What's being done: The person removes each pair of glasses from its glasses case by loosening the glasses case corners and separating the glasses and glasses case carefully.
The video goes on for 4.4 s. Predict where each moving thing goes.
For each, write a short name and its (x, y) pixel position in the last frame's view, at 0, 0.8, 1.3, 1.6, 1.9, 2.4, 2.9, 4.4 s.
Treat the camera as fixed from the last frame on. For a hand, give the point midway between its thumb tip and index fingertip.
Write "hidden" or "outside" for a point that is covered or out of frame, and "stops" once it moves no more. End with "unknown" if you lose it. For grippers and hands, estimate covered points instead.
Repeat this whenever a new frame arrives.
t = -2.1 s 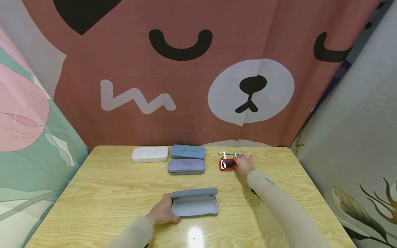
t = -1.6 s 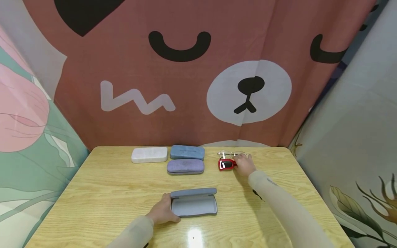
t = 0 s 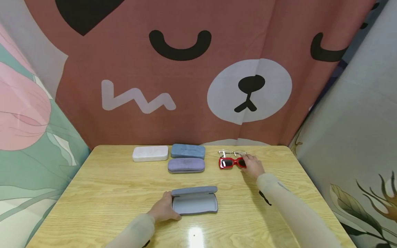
right hand: (243, 163) (244, 164) (244, 164) (244, 165) (244, 165) (244, 165) (244, 164) (234, 176)

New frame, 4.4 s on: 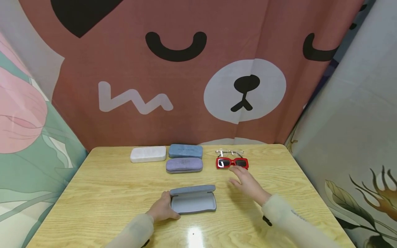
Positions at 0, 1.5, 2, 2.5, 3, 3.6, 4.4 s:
right hand: (231, 174) (199, 189) (199, 193) (199, 198) (199, 201) (199, 204) (207, 202)

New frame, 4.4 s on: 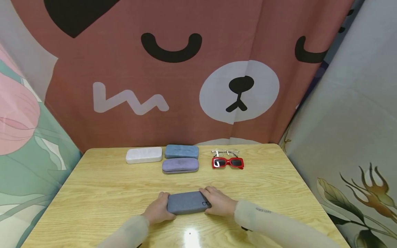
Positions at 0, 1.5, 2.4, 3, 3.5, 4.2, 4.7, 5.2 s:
gray glasses case: (189, 203) (164, 189) (152, 180) (146, 179) (140, 176) (138, 172) stops
left hand: (175, 208) (150, 193) (139, 184) (133, 183) (127, 180) (123, 175) stops
right hand: (203, 201) (179, 187) (167, 180) (161, 179) (154, 176) (151, 172) stops

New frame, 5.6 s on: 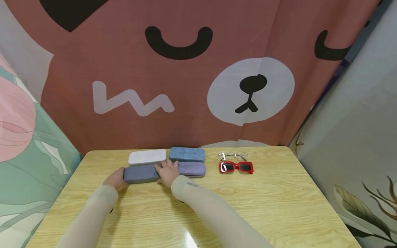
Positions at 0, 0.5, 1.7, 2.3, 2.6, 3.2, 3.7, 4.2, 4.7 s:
left hand: (127, 179) (128, 180) (149, 176) (166, 172) (172, 172) (175, 172) (175, 171) (175, 172) (176, 175)
right hand: (156, 174) (163, 173) (186, 171) (193, 170) (196, 171) (198, 171) (198, 173) (198, 171) (199, 175)

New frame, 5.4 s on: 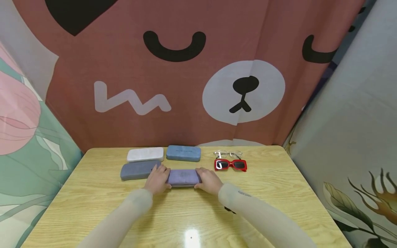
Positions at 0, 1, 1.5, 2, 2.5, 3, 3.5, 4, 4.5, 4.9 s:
purple glasses case: (184, 178) (186, 187) (185, 192) (185, 197) stops
left hand: (172, 178) (173, 188) (172, 194) (172, 198) (172, 201) stops
right hand: (196, 178) (199, 189) (199, 193) (199, 197) stops

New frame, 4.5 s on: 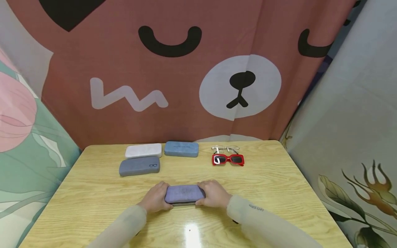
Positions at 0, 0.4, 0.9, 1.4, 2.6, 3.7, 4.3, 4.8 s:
right hand: (198, 195) (198, 193) (197, 190) (198, 188) (196, 183) (200, 176) (197, 184) (188, 194)

